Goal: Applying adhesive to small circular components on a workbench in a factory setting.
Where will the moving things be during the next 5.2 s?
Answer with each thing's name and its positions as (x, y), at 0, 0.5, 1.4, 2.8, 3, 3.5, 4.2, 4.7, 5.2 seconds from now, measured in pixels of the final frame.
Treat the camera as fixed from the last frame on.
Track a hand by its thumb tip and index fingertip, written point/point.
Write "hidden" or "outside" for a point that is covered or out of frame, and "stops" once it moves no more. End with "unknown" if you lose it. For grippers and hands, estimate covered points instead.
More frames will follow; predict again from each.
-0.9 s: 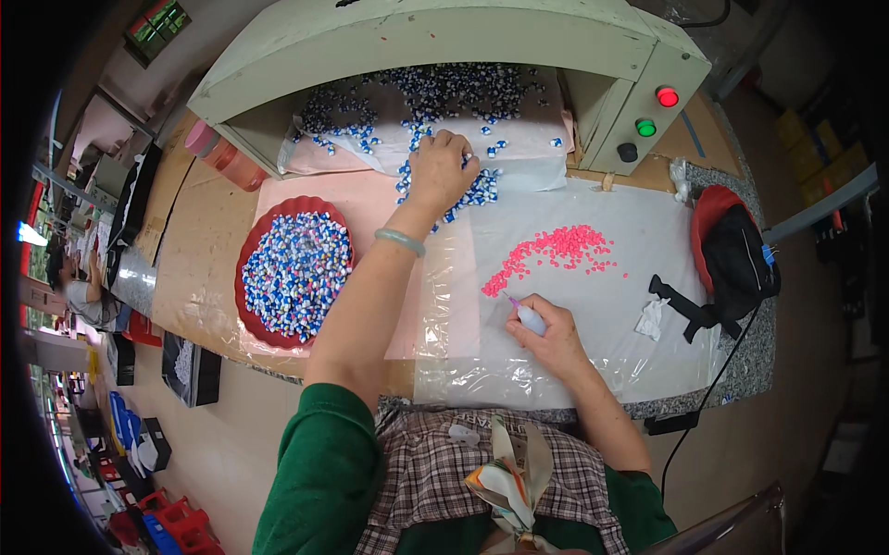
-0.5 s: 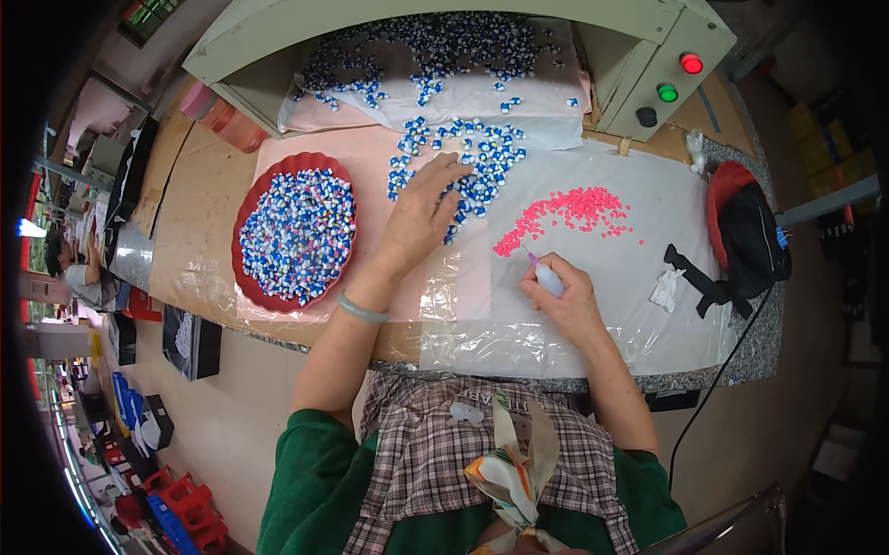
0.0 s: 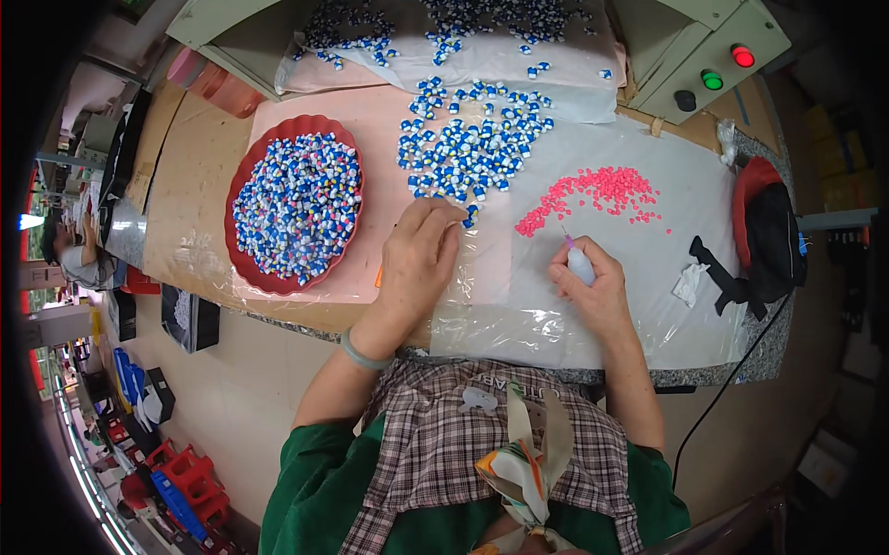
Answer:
small glue bottle with purple nozzle: (579, 264) (586, 261) (604, 280) (590, 293) (614, 265) (599, 227) (601, 240) (579, 283) (560, 288)
small blue and white component: (468, 222) (457, 227) (515, 274) (516, 279) (508, 277) (506, 282) (506, 281) (518, 282) (519, 289)
left hand: (454, 228)/(459, 217) (464, 236)/(465, 221) (509, 285)/(514, 263) (509, 291)/(514, 270) (502, 287)/(506, 269) (502, 292)/(506, 274) (502, 289)/(506, 271) (512, 289)/(518, 270) (513, 294)/(521, 278)
right hand: (551, 270)/(559, 263) (564, 267)/(572, 250) (610, 279)/(619, 240) (579, 295)/(604, 257) (605, 270)/(616, 248) (586, 225)/(590, 213) (572, 243)/(571, 241) (545, 288)/(541, 282) (531, 293)/(539, 270)

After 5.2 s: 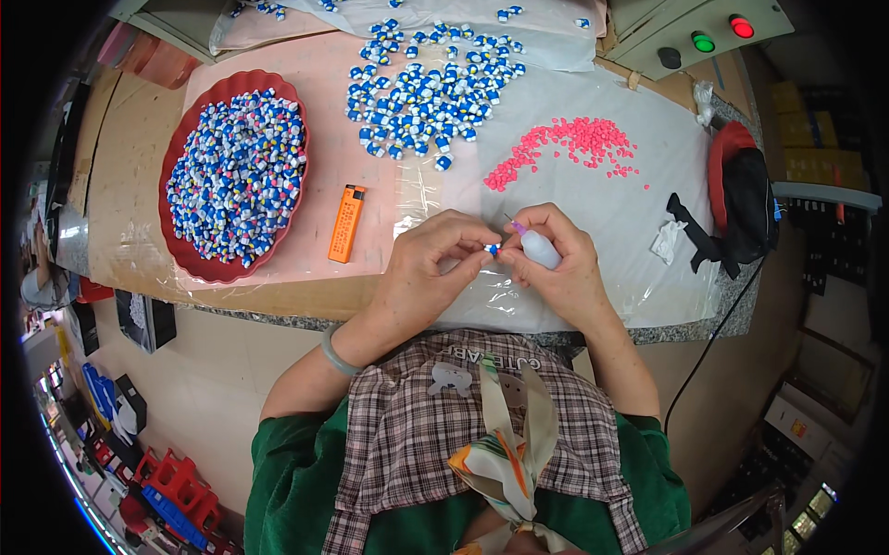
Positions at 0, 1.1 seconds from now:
small glue bottle with purple nozzle: (538, 247) (556, 244)
left hand: (486, 256)/(494, 238) (443, 175)/(438, 157)
right hand: (505, 253)/(513, 228) (523, 245)/(531, 229)

